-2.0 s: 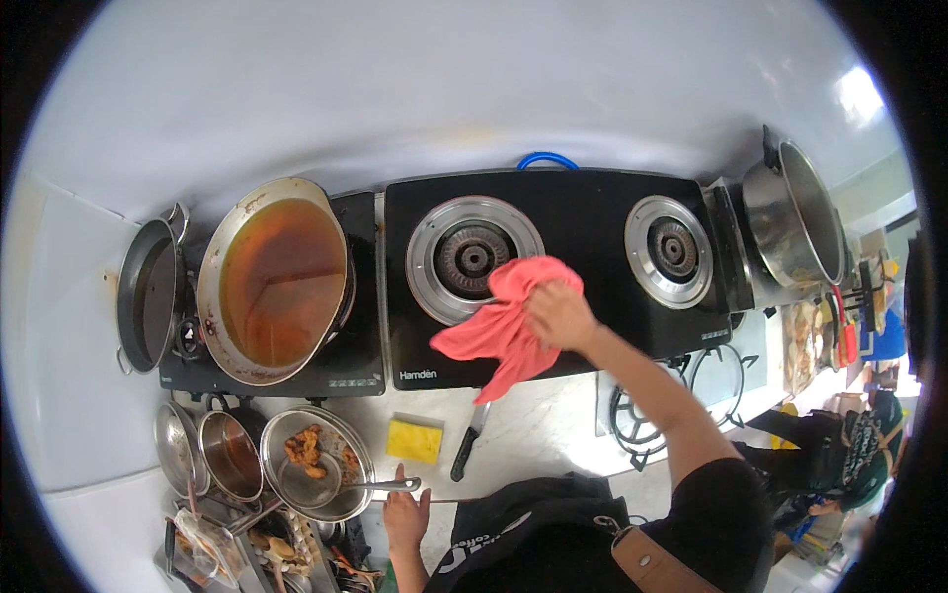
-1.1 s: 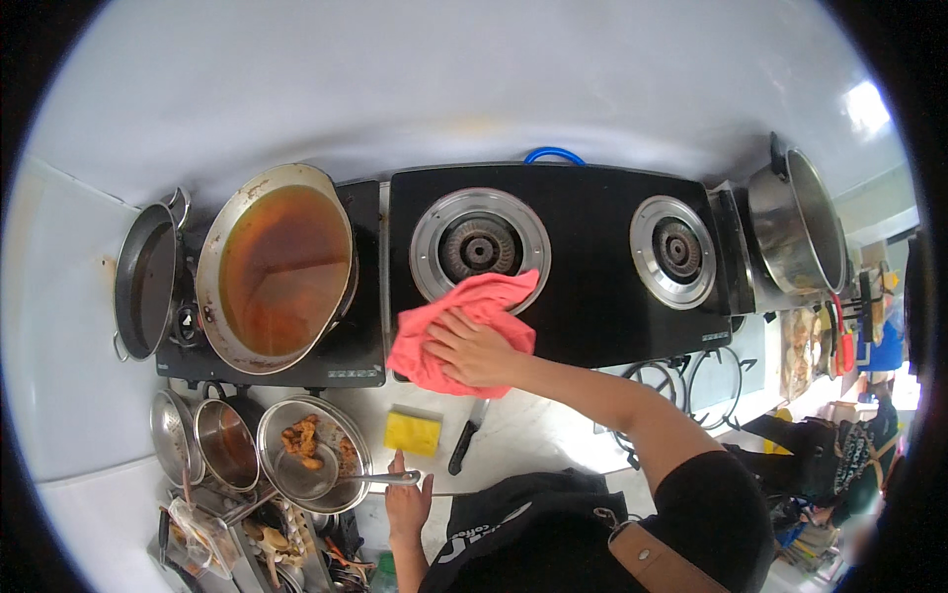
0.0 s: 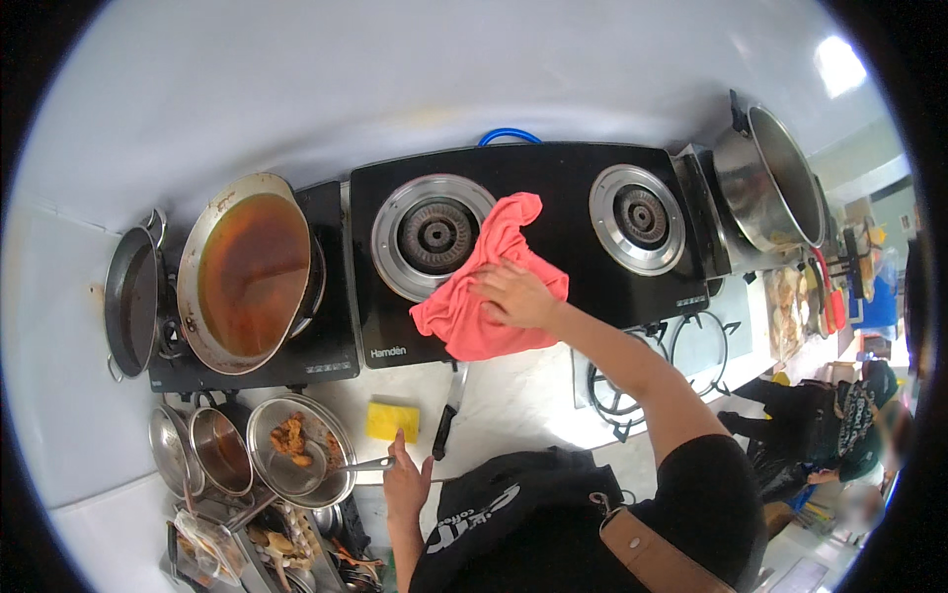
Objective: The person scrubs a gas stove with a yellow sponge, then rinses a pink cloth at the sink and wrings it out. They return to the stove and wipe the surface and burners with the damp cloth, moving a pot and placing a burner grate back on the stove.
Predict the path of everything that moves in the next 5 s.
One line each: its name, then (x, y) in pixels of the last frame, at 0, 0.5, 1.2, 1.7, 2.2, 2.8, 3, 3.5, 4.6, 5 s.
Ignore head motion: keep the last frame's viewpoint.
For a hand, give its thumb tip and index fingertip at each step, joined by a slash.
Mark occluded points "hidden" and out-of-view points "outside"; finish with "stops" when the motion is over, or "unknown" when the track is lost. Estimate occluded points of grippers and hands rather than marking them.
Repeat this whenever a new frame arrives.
pink cloth: (492, 289) (488, 287) (498, 286) (476, 166) (381, 227) (604, 301) (593, 298) (535, 185) (479, 378) (541, 408)
left hand: (429, 462)/(396, 434) (417, 464)/(382, 440) (421, 469)/(387, 442) (433, 503)/(400, 489) (414, 503)/(378, 485) (419, 477)/(385, 452) (429, 485)/(399, 460) (438, 502)/(408, 482) (404, 518)/(383, 492) (406, 498)/(389, 467)
right hand: (487, 304)/(479, 278) (480, 317)/(478, 287) (493, 309)/(496, 275) (437, 162)/(454, 143) (351, 263)/(359, 230) (602, 326)/(601, 296) (583, 330)/(578, 302) (517, 164)/(525, 142) (511, 351)/(513, 339) (570, 412)/(573, 404)

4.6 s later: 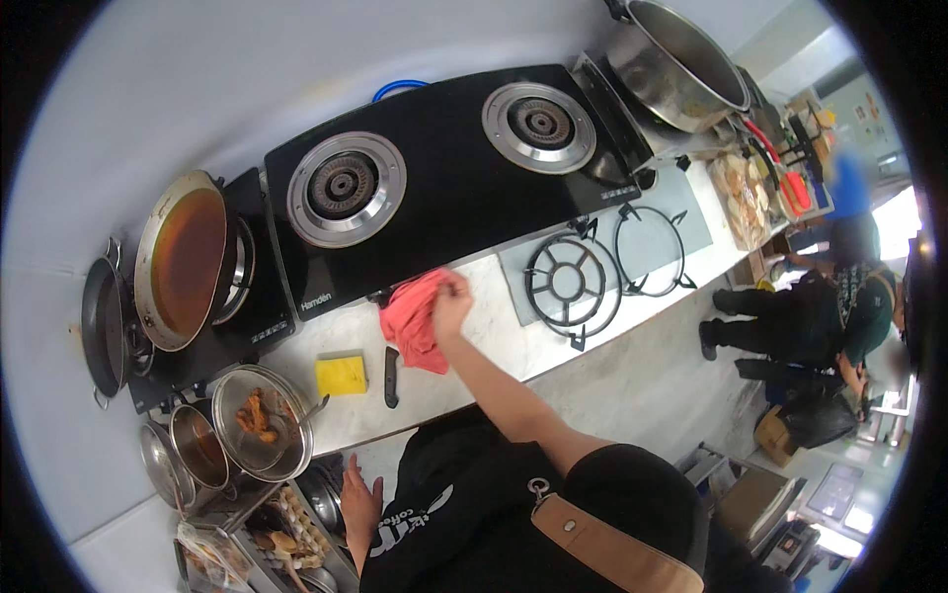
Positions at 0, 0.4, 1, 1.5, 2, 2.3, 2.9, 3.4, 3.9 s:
pink cloth: (419, 319) (482, 331) (546, 378) (563, 355) (655, 322) (645, 194) (589, 168) (677, 156) (594, 222)
black pronged ring burner grate: (572, 283) (572, 283) (572, 283) (577, 283) (646, 242) (587, 139) (537, 127) stops
left hand: (379, 481)/(352, 456) (375, 458)/(350, 427) (395, 435)/(379, 400) (397, 435)/(379, 402) (402, 427)/(380, 394) (414, 420)/(390, 387) (443, 429)/(415, 403) (425, 426)/(401, 403) (425, 433)/(405, 414)
right hand: (445, 285)/(444, 272) (515, 330)/(516, 320) (553, 379)/(564, 359) (586, 334)/(595, 330) (695, 291)/(688, 288) (660, 171)/(662, 167) (592, 154)/(594, 140) (696, 139)/(698, 133) (618, 208)/(599, 202)

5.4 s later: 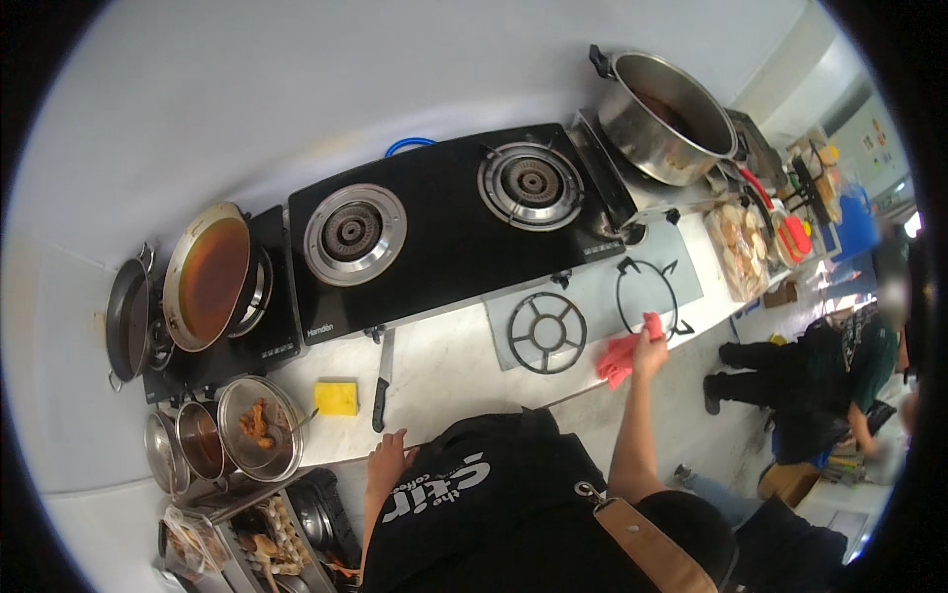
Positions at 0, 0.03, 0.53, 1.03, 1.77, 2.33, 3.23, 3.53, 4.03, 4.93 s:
pink cloth: (624, 354) (630, 352) (604, 346) (480, 401) (440, 243) (434, 234) (335, 295) (412, 276) (380, 170) (390, 310)
black pronged ring burner grate: (647, 299) (649, 299) (577, 310) (426, 389) (436, 379) stops
left hand: (417, 451)/(401, 431) (417, 453)/(402, 432) (407, 447)/(394, 429) (401, 479)/(387, 465) (398, 485)/(383, 472) (416, 501)/(398, 494) (399, 472)/(382, 461) (406, 482)/(390, 471) (418, 502)/(403, 496) (399, 491)/(383, 481)
right hand: (647, 329)/(653, 331) (654, 330)/(660, 331) (622, 333)/(617, 319) (491, 402)/(480, 376) (446, 237)/(430, 214) (415, 251)/(408, 246) (321, 320)/(301, 309) (402, 306)/(382, 288) (356, 184)/(348, 169) (382, 349)/(361, 339)

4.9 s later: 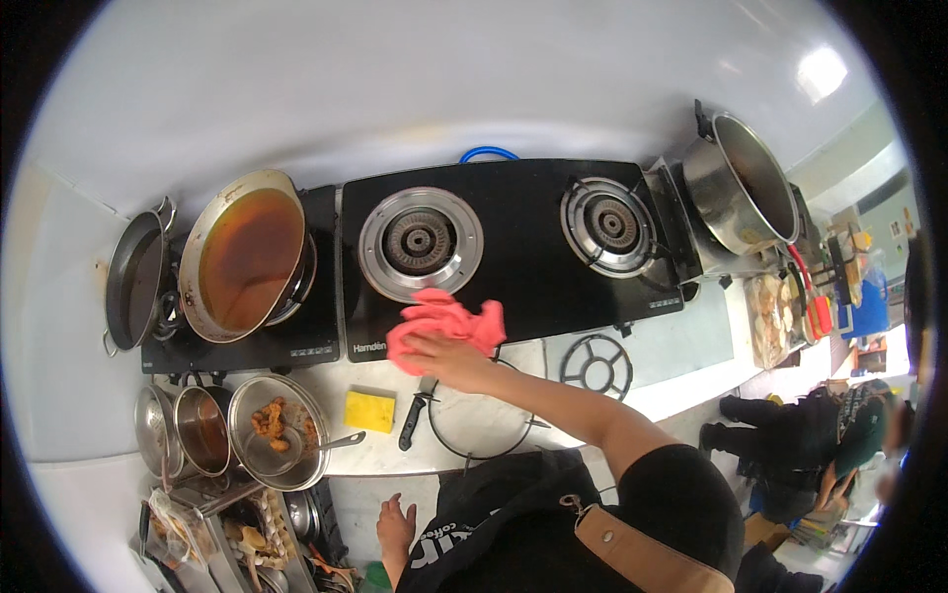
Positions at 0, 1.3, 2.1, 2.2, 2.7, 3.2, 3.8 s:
pink cloth: (444, 328) (526, 225) (529, 211) (524, 228) (525, 229) (522, 279) (464, 190)
left hand: (414, 507)/(398, 495) (415, 518)/(396, 503) (426, 538)/(405, 526) (431, 537)/(411, 524) (427, 529)/(408, 518) (444, 541)/(429, 534) (429, 536)/(417, 531)
right hand: (430, 367)/(407, 353) (507, 193)/(523, 176) (509, 191)/(527, 175) (506, 201)/(525, 183) (508, 199)/(525, 183) (497, 265)/(510, 235) (436, 177)/(436, 155)

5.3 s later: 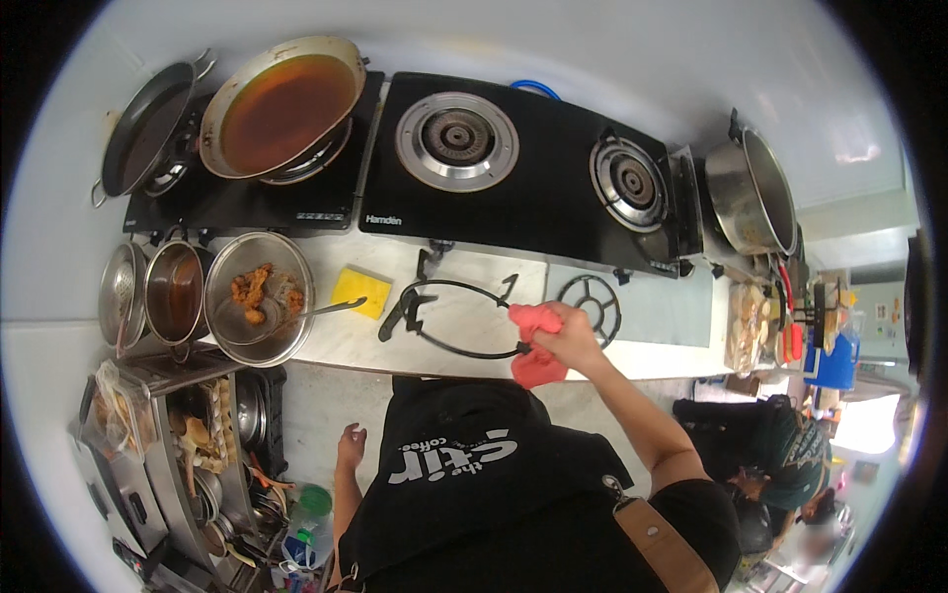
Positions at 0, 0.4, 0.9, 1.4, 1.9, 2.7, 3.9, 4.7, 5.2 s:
pink cloth: (535, 342) (547, 207) (495, 167) (483, 177) (450, 202) (453, 184) (371, 201) (544, 228) (448, 300)
black pronged ring burner grate: (464, 317) (476, 150) (460, 131) (456, 139) stops
left hand: (363, 430)/(355, 424) (367, 441)/(358, 439) (375, 443)/(367, 440) (361, 435)/(353, 431) (371, 435)/(363, 430) (368, 439)/(360, 436) (374, 463)/(366, 461) (368, 414)/(360, 409) (357, 444)/(354, 439)
right hand: (533, 334)/(533, 317) (552, 190)/(551, 178) (495, 168)/(501, 154) (484, 184)/(490, 167) (444, 203)/(453, 182) (460, 179)/(477, 160) (349, 212)/(353, 176) (522, 248)/(531, 223) (463, 262)/(449, 258)

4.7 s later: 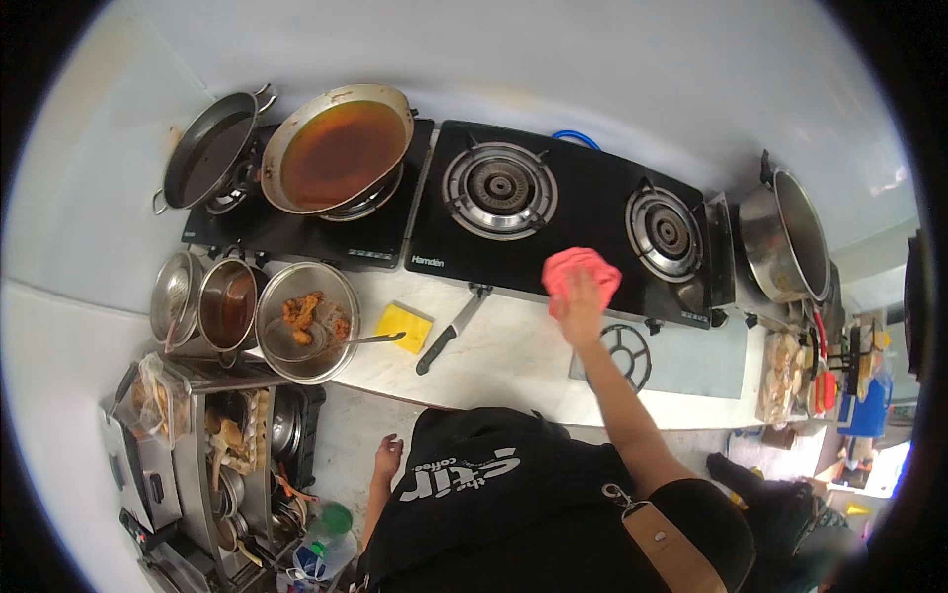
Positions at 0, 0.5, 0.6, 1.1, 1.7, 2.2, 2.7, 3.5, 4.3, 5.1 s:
pink cloth: (581, 277) (485, 341) (511, 329) (559, 313) (532, 212) (459, 134) (448, 139) (471, 130) (615, 180) (604, 203)
metal wok of oil: (338, 148) (338, 148) (338, 148) (338, 148) (338, 148) (338, 148) (341, 153) (355, 139) (505, 151) (506, 164)
left hand: (400, 442)/(393, 436) (385, 468)/(382, 463) (380, 468)/(379, 463) (337, 431)/(333, 422) (231, 277)/(239, 271) (243, 185)/(254, 194) (252, 187)/(254, 193) (257, 167)/(256, 175) (386, 138)/(382, 144) (383, 142)/(377, 147)
right hand: (559, 296)/(568, 272) (500, 307)/(488, 302) (535, 293)/(511, 294) (597, 278)/(561, 272) (568, 183)/(541, 170) (463, 99)/(445, 109) (429, 111)/(433, 113) (455, 108)/(461, 105) (608, 159)/(612, 155) (606, 173)/(611, 174)

